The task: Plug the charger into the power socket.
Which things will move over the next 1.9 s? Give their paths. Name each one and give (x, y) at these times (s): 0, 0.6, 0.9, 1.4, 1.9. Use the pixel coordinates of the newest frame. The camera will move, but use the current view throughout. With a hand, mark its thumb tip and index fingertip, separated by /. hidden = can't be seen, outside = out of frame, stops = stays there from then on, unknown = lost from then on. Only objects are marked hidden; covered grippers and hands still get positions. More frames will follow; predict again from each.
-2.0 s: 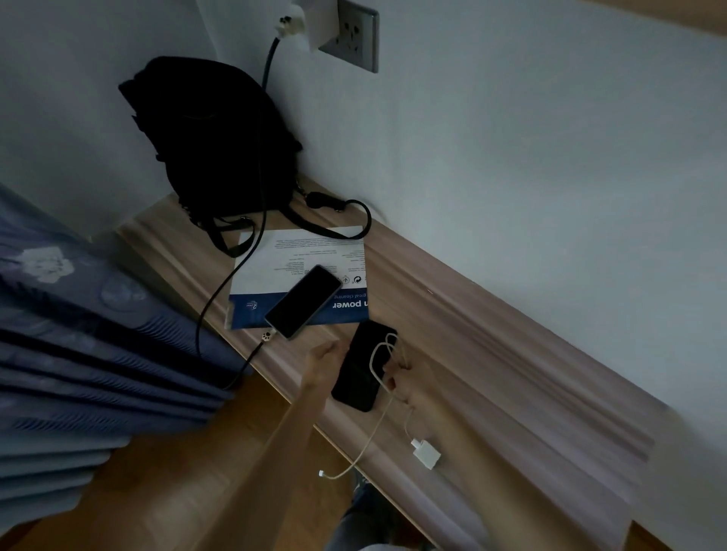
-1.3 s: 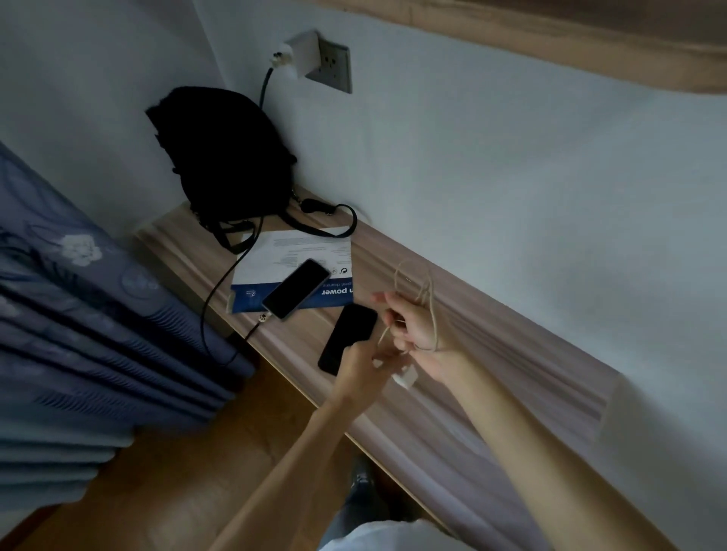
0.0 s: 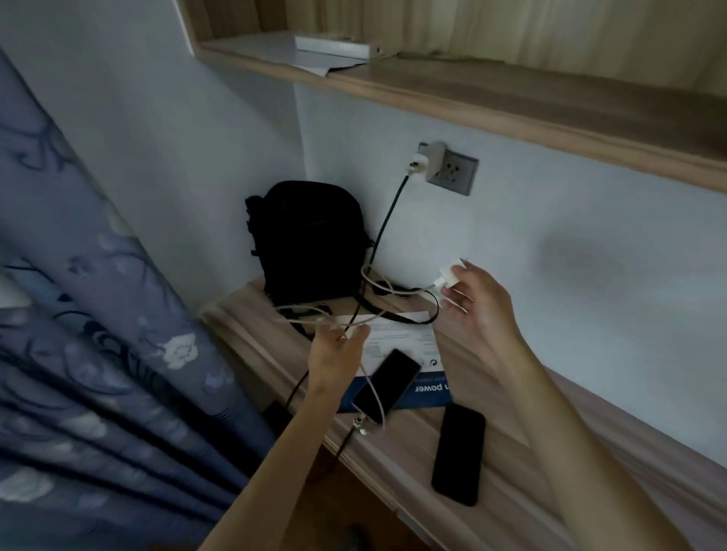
white charger plug: (451, 274) (430, 218) (436, 191) (447, 176) (446, 177)
white charging cable: (366, 318) (374, 324) (388, 325) (399, 316) (400, 316)
left hand: (364, 327)/(349, 329) (392, 239)/(395, 243) (423, 194)/(436, 193) (444, 187)/(449, 185) (440, 180)/(443, 182)
right hand: (453, 269)/(450, 263) (429, 204)/(448, 209) (437, 190)/(444, 185) (450, 185)/(457, 184) (440, 195)/(452, 188)

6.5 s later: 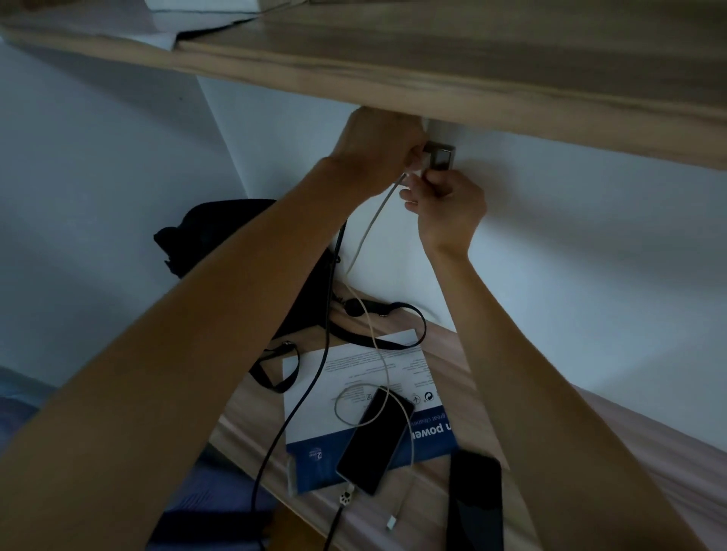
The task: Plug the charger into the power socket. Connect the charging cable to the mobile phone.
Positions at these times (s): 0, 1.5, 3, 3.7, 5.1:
white charging cable: (375, 347) (363, 405) (366, 407) (378, 419) (375, 403)
left hand: (413, 141)/(404, 160) (408, 497)/(422, 465) (457, 548)/(443, 531) (519, 550)/(462, 478) outside/(445, 495)
right hand: (418, 183)/(419, 183) outside outside outside outside

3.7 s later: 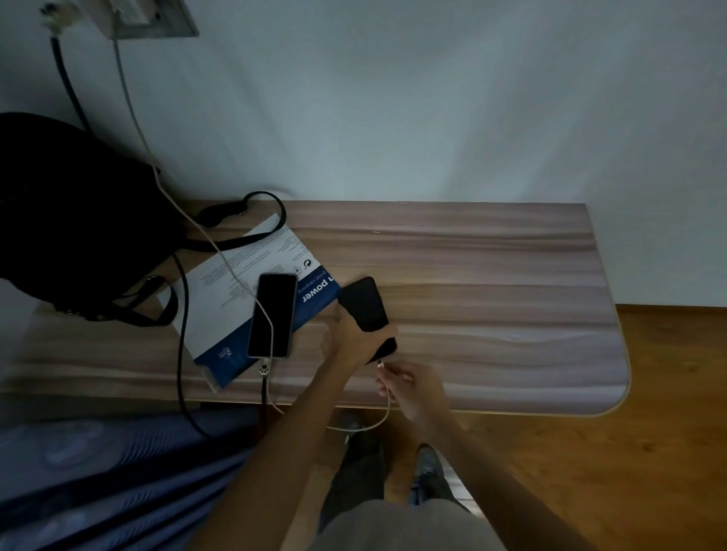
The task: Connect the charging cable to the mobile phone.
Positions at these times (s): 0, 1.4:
left hand: (396, 329)/(350, 308) (385, 340)/(340, 325)

